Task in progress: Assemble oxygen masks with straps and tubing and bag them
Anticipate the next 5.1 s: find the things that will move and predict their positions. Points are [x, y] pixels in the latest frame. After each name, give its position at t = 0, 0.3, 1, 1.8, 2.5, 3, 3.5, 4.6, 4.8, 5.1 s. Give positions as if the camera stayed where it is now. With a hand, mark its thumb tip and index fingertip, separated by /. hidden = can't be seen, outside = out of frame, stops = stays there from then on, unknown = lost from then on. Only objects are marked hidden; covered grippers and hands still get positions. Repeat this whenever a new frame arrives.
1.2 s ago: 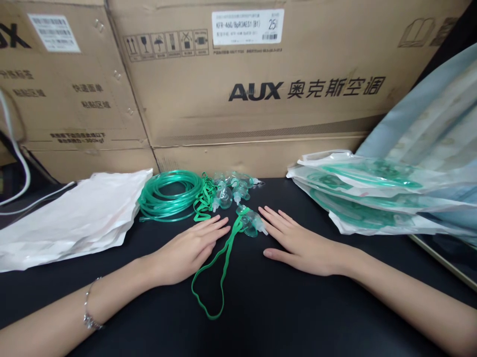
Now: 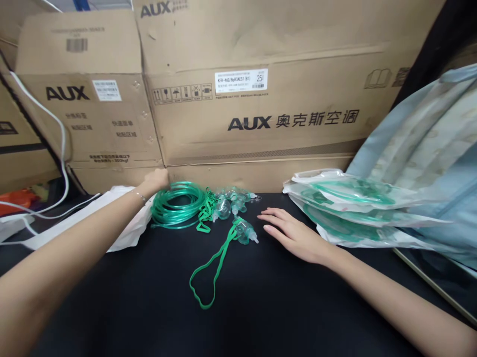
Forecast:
clear oxygen mask with green strap: [244, 231] [244, 231] [244, 231] [244, 231] [245, 231] [224, 229] [221, 223] [217, 230] [219, 238] [223, 239]
coiled green oxygen tube: [178, 199] [176, 191] [236, 154] [279, 272] [278, 284] [267, 280] stops
left hand: [174, 181]/[172, 177] [179, 175]/[172, 172] [215, 125]/[208, 121] [270, 255]/[253, 239] [237, 240]/[248, 212] [212, 232]/[227, 218] [219, 230]/[226, 216] [210, 236]/[226, 224] [221, 242]/[229, 228] [229, 242]/[228, 235]
right hand: [265, 227]/[256, 219] [264, 227]/[255, 219] [272, 212]/[256, 194] [306, 242]/[299, 226] [286, 295]/[299, 299] [244, 238]/[247, 248] [252, 229]/[251, 245] [246, 235]/[258, 254] [246, 236]/[258, 257] [246, 240]/[258, 259]

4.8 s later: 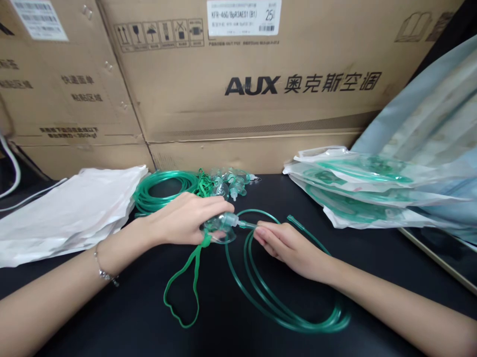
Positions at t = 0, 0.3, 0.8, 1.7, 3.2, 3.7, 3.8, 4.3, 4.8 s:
clear oxygen mask with green strap: [219, 226] [224, 227] [227, 233] [226, 241] [251, 221] [243, 221] [243, 220] [234, 211] [234, 211]
coiled green oxygen tube: [284, 274] [284, 273] [285, 275] [285, 275] [295, 273] [293, 269] [290, 268] [271, 259] [271, 260]
left hand: [224, 232]/[232, 215] [234, 232]/[231, 223] [241, 236]/[236, 234] [227, 241]/[225, 237] [236, 218]/[244, 209] [231, 229]/[232, 209] [228, 226]/[233, 208] [220, 223]/[227, 198] [223, 281]/[239, 238]
right hand: [255, 225]/[269, 247] [254, 229]/[269, 249] [256, 232]/[271, 251] [250, 246]/[267, 258] [260, 245]/[295, 275] [291, 233]/[291, 221] [289, 230]/[287, 226] [275, 221]/[271, 211] [276, 272]/[251, 241]

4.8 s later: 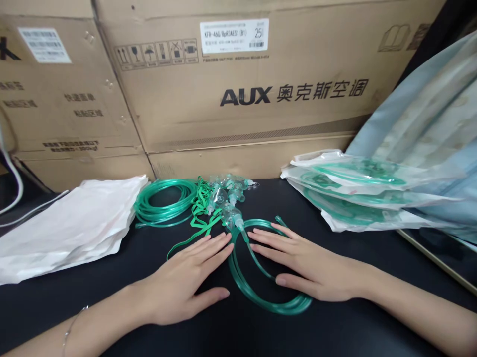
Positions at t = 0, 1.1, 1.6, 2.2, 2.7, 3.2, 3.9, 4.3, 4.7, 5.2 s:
clear oxygen mask with green strap: [232, 218] [233, 216] [238, 210] [238, 212] [239, 214] [245, 216] [236, 225] stops
white and clear packaging pouch: [73, 220] [73, 220] [73, 220] [73, 220] [73, 220] [73, 220] [73, 220] [74, 217] [82, 215] [233, 166]
left hand: [223, 290]/[238, 245] [185, 253]/[193, 257] [233, 201]/[225, 195] [237, 214]/[231, 194] [233, 212]/[230, 216] [223, 196]/[226, 197] [216, 215]/[220, 194] [116, 213]/[100, 218] [97, 202]/[98, 211] [203, 188]/[221, 186]
right hand: [275, 279]/[250, 248] [225, 229]/[222, 204] [238, 221]/[231, 197] [237, 223]/[232, 199] [238, 222]/[233, 204] [249, 227]/[240, 208] [231, 239]/[229, 211] [237, 227]/[232, 207] [244, 217]/[238, 201] [288, 195]/[266, 196]

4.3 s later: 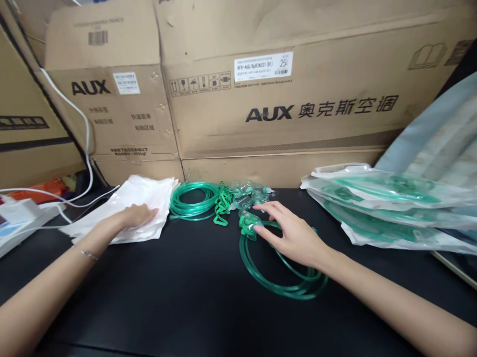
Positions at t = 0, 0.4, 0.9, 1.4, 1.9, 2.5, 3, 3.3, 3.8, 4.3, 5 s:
clear oxygen mask with green strap: [250, 226] [251, 227] [251, 227] [251, 227] [254, 231] [243, 231] [253, 226] [252, 223] [254, 219] [261, 223] [266, 226]
coiled green oxygen tube: [282, 261] [282, 261] [282, 261] [282, 261] [281, 260] [246, 271] [249, 279] [250, 269] [273, 265] [271, 263] [275, 269]
white and clear packaging pouch: [128, 206] [133, 205] [262, 175] [313, 155] [299, 198] [301, 219] [293, 212] [293, 211] [296, 214] [281, 217] [280, 214]
left hand: [158, 206]/[145, 209] [147, 195]/[145, 203] [230, 190]/[244, 191] [250, 160]/[242, 141] [271, 245]/[244, 221] [233, 243]/[231, 234] [244, 234]/[246, 223] [248, 234]/[247, 220] [258, 227]/[251, 234] [256, 230]/[237, 238] [259, 236]/[241, 244]
right hand: [255, 226]/[252, 210] [262, 218]/[257, 205] [303, 202]/[282, 202] [322, 185]/[308, 185] [275, 219]/[279, 215] [286, 209]/[279, 208] [272, 215]/[269, 212] [283, 206]/[274, 200] [270, 227]/[260, 222] [337, 276]/[359, 290] [296, 261]/[292, 257]

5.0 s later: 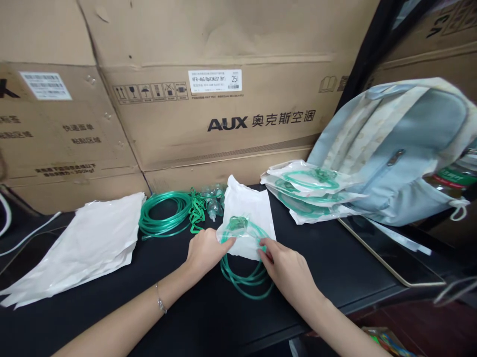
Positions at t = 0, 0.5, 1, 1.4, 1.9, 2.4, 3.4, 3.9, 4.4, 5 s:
clear oxygen mask with green strap: [237, 226] [249, 225] [244, 249] [245, 253] [252, 245] [250, 266] [238, 248] [233, 240] [241, 241] [327, 162]
coiled green oxygen tube: [247, 260] [254, 252] [264, 247] [260, 245] [254, 225] [244, 242] [220, 233] [217, 230] [223, 231] [308, 157]
white and clear packaging pouch: [247, 218] [252, 220] [220, 242] [218, 264] [230, 254] [234, 256] [222, 239] [219, 233] [228, 239] [310, 155]
left hand: [233, 236]/[219, 246] [242, 242]/[230, 265] [267, 345]/[281, 301] [246, 219]/[247, 218] [242, 203]/[240, 204] [236, 200]/[230, 201] [199, 191]/[191, 194] [193, 196]/[187, 197] [197, 197]/[190, 197] [199, 222]/[195, 221]
right hand: [262, 249]/[259, 247] [271, 285]/[254, 269] [296, 233]/[285, 243] [274, 221]/[268, 213] [261, 198]/[255, 192] [242, 207]/[241, 212] [248, 191]/[241, 184] [249, 218]/[238, 206] [254, 219]/[245, 215] [316, 141]/[312, 141]

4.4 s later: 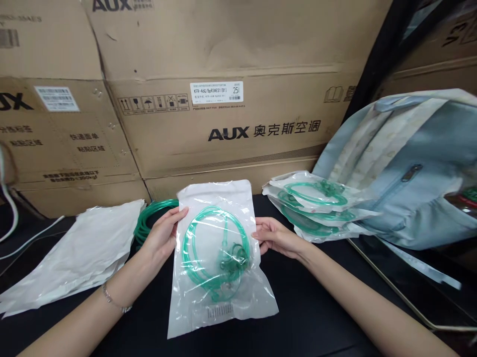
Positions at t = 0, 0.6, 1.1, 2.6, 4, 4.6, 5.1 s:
clear oxygen mask with green strap: [233, 262] [333, 175] [332, 187] [319, 198] stops
coiled green oxygen tube: [215, 249] [312, 169] [315, 185] [305, 197] stops
white and clear packaging pouch: [220, 258] [314, 168] [316, 186] [307, 197] stops
clear oxygen mask without strap: hidden [212, 232] [212, 232] [212, 232] [212, 232] [219, 237] [230, 256]
left hand: [192, 208]/[185, 209] [190, 237]/[188, 236] [199, 250]/[200, 252] [210, 281]/[221, 258] [210, 282]/[223, 258] [212, 238]/[219, 228] [225, 277]/[234, 243]
right hand: [250, 236]/[242, 230] [321, 153]/[317, 153] [310, 153]/[310, 154] [232, 281]/[224, 252] [233, 281]/[224, 253] [240, 245]/[233, 242] [240, 201]/[241, 196]

